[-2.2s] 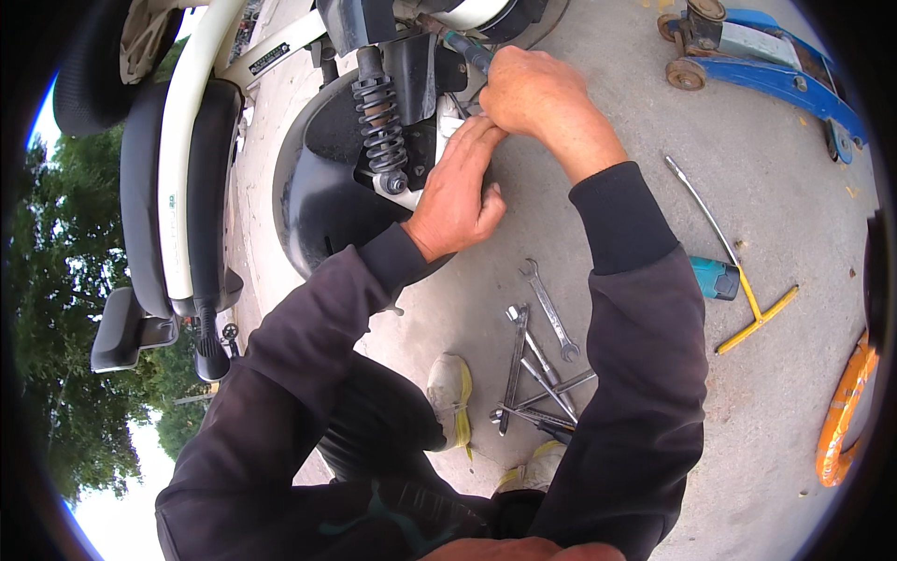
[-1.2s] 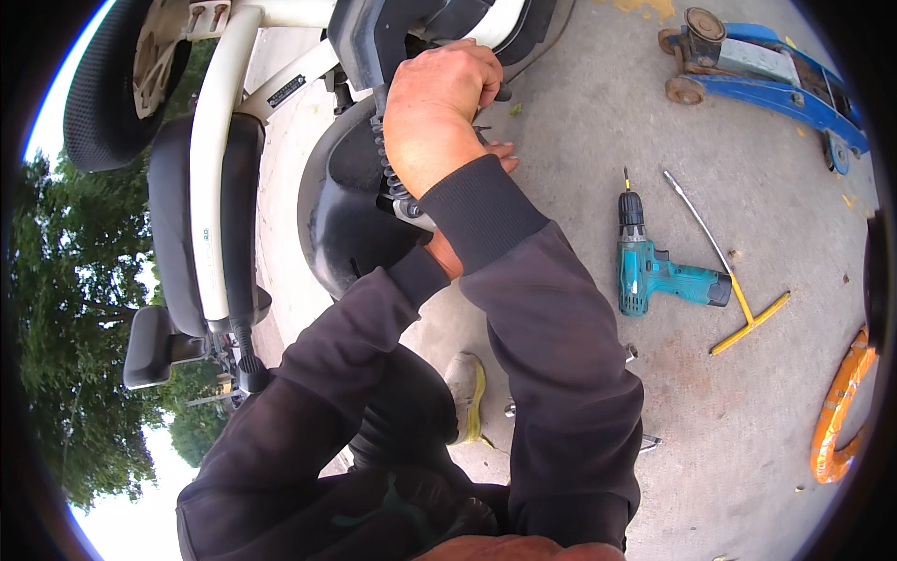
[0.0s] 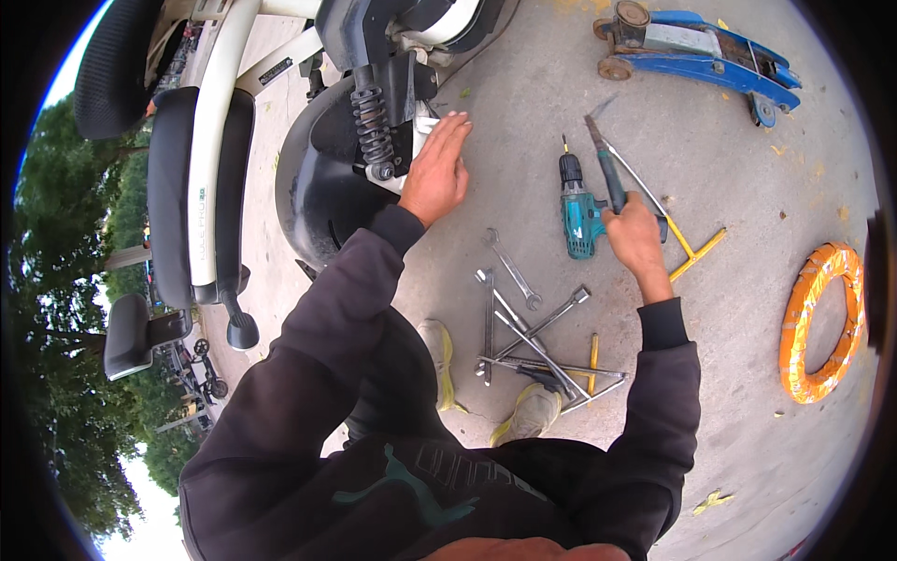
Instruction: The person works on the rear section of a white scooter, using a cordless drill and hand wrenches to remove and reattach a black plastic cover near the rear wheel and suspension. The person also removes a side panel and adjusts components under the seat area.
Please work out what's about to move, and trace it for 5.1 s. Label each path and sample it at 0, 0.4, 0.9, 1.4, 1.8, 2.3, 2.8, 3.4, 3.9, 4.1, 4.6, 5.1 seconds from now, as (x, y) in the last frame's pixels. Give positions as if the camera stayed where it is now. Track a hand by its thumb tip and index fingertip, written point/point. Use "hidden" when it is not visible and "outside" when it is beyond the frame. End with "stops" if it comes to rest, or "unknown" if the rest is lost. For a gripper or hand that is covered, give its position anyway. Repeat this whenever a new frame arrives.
green-handled pliers: (607, 165) (701, 233) stops
thin wire loop: (603, 107) (688, 172) stops
black brake cable: (484, 46) (484, 46) (451, 79) (438, 90) (437, 94) (442, 71) hidden hidden hidden hidden (437, 105) (451, 115)
left hand: (457, 161)/(468, 127) (461, 172)/(448, 154) (470, 170)/(451, 152) (463, 171)/(449, 156) (462, 168)/(451, 156) (465, 172)/(454, 155) (330, 68)/(324, 54) (380, 74)/(383, 62) (385, 69)/(388, 55) (359, 68)/(355, 60) (377, 92)/(354, 89) (383, 91)/(349, 83)
right hand: (608, 213)/(625, 205) (540, 169)/(549, 145) (425, 102)/(423, 118) (428, 111)/(421, 122) (442, 131)/(433, 141) (450, 126)/(439, 135) (415, 51)/(415, 42) (401, 43)/(394, 27) (418, 46)/(404, 32) (409, 55)/(396, 37) (430, 104)/(445, 111) (448, 110)/(461, 125)

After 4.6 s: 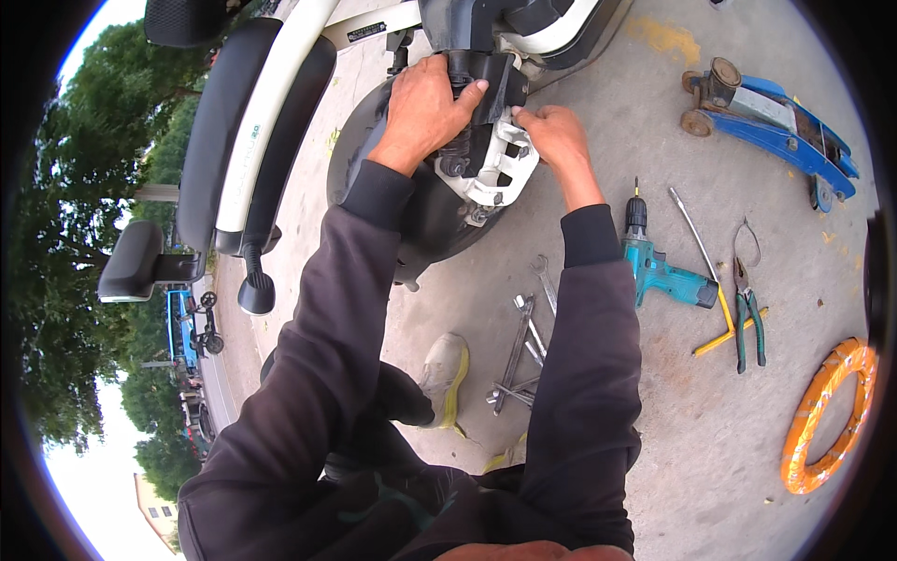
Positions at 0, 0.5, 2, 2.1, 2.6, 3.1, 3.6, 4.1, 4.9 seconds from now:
black brake cable: (524, 115) (537, 128) (539, 200) (537, 199) (540, 206) (542, 201) (536, 201) (544, 200) (535, 198)
left hand: (473, 81)/(448, 73) (478, 83)/(443, 65) (434, 372)/(445, 351) (433, 372)/(444, 351) (420, 343)/(424, 316) (432, 359)/(446, 337) (442, 363)/(458, 340) (439, 323)/(451, 304) (457, 226)/(470, 190)
right hand: (518, 111)/(529, 124) (535, 122)/(543, 142) (498, 215)/(508, 207) (497, 215)/(506, 207) (502, 215)/(507, 221) (492, 205)/(509, 208) (496, 201)/(503, 204) (487, 195)/(501, 201) (487, 196)/(493, 199)

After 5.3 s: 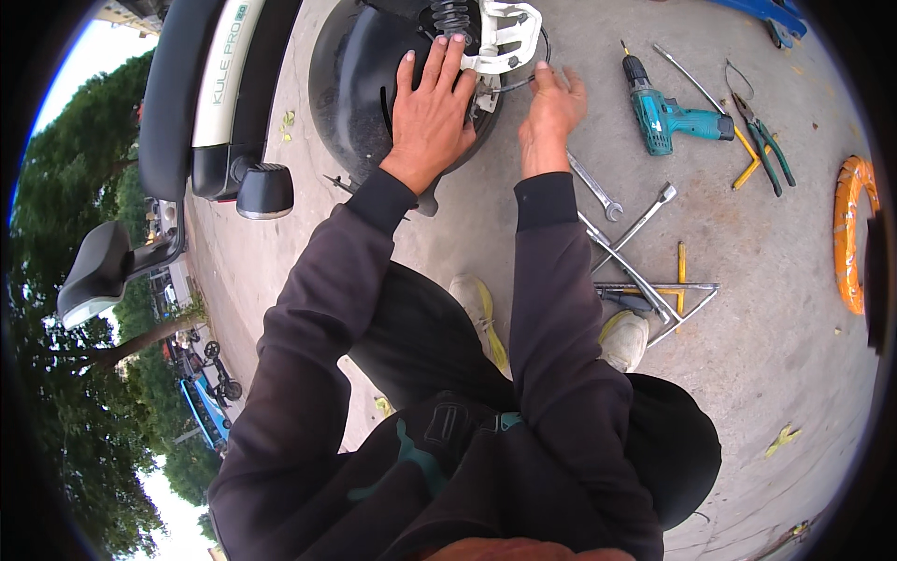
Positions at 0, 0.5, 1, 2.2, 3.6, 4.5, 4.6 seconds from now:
right hand: (540, 62)/(563, 66) (477, 95)/(483, 87) (477, 95)/(486, 83) (479, 100)/(488, 81) stops

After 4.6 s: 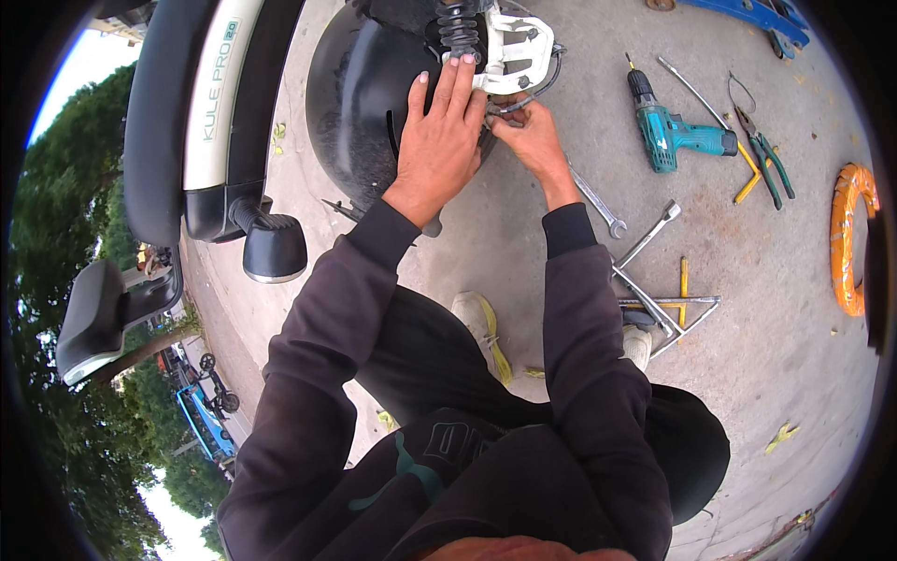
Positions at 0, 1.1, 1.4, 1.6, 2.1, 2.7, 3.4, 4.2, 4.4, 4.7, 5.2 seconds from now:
black brake cable: (547, 83) (562, 87) (564, 85) (566, 83) (558, 86) (557, 86) (553, 86) (544, 87) stops
left hand: (471, 141)/(478, 93) (487, 124)/(481, 88) (490, 122)/(484, 80) (490, 123)/(485, 80) (487, 125)/(481, 80) (480, 137)/(484, 88) (478, 136)/(484, 90) (472, 132)/(486, 88) (492, 149)/(506, 103) (491, 256)/(493, 227) (585, 275)/(569, 271)
right hand: (488, 119)/(491, 99) (503, 112)/(509, 97) (505, 108)/(512, 96) (505, 106)/(513, 94) (500, 107)/(506, 94) (496, 109)/(502, 99) (496, 101)/(499, 104) (615, 86)/(629, 71) (688, 138)/(685, 115) (701, 170)/(693, 140) (685, 160)/(685, 115)

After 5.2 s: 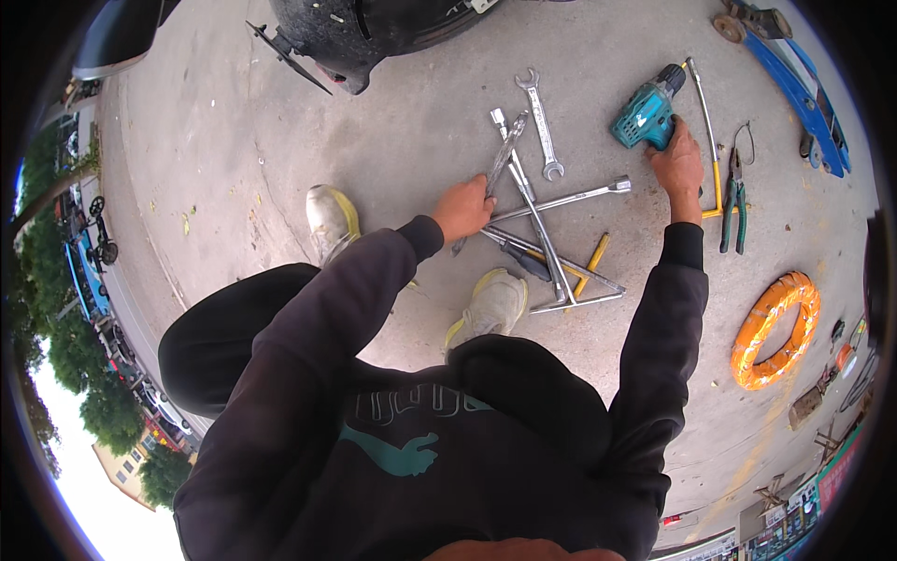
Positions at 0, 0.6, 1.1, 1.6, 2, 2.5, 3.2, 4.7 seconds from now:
teal cordless drill: (650, 116) (649, 127) (649, 127) (649, 127) (649, 127) (649, 127) (646, 111) (359, 193)
chrome cross wrench: (534, 209) (536, 197) (425, 186) (279, 124) (272, 70) stops
flat steel tire lever: (498, 168) (504, 197) (409, 177) (273, 142) (214, 86) stops
silver T-handle socket wrench: (561, 261) (557, 255) (573, 239) (508, 260) (455, 223) (346, 160) (279, 35) (279, 35)
left hand: (494, 199)/(478, 188) (509, 208)/(499, 196) (423, 193)/(401, 195) (291, 129)/(284, 146) (327, 117)/(324, 123) (345, 137)/(355, 154) (303, 194)/(307, 180) (245, 83)/(243, 86)
right hand: (651, 148)/(676, 114) (561, 238)/(568, 241) (565, 254)/(573, 261) (521, 276)/(524, 270) (470, 249)/(465, 225) (421, 218)/(415, 186) (651, 142)/(676, 114) (431, 222)/(440, 216)

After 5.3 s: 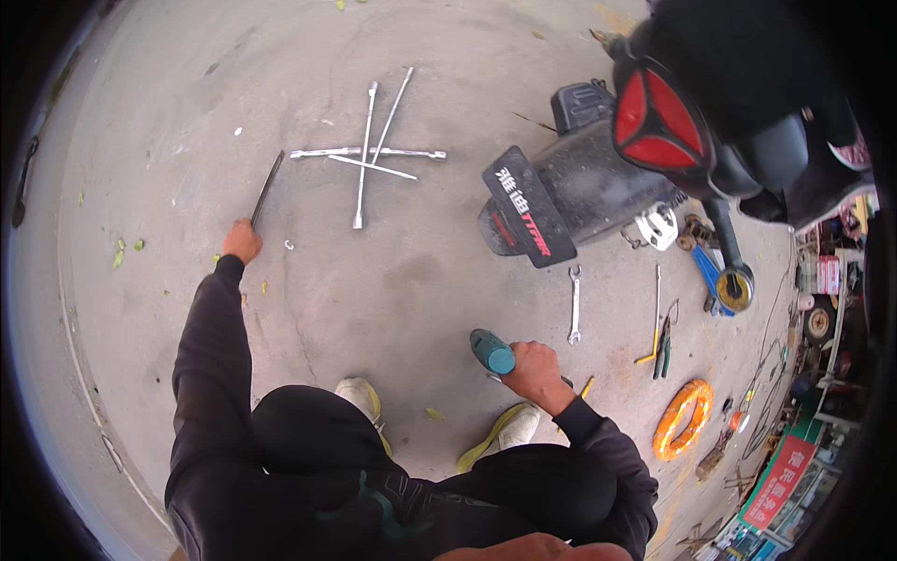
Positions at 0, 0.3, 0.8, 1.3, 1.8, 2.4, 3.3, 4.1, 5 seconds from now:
teal cordless drill: (499, 356) (509, 384) (700, 452) (657, 497) outside (122, 180) outside (444, 53) (444, 57)
flat steel tire lever: (264, 196) (379, 295) (583, 367) (611, 376) (611, 376) hidden hidden hidden hidden
left hand: (254, 233)/(248, 229) (355, 315)/(346, 309) (531, 374)/(532, 360) (346, 527)/(337, 515) (56, 367)/(64, 377) unknown
right hand: (508, 367)/(511, 361) (500, 386)/(502, 378) (610, 475)/(613, 476) (553, 485)/(562, 482) outside (177, 418)/(198, 454) outside (428, 58)/(435, 76) (419, 76)/(424, 90)

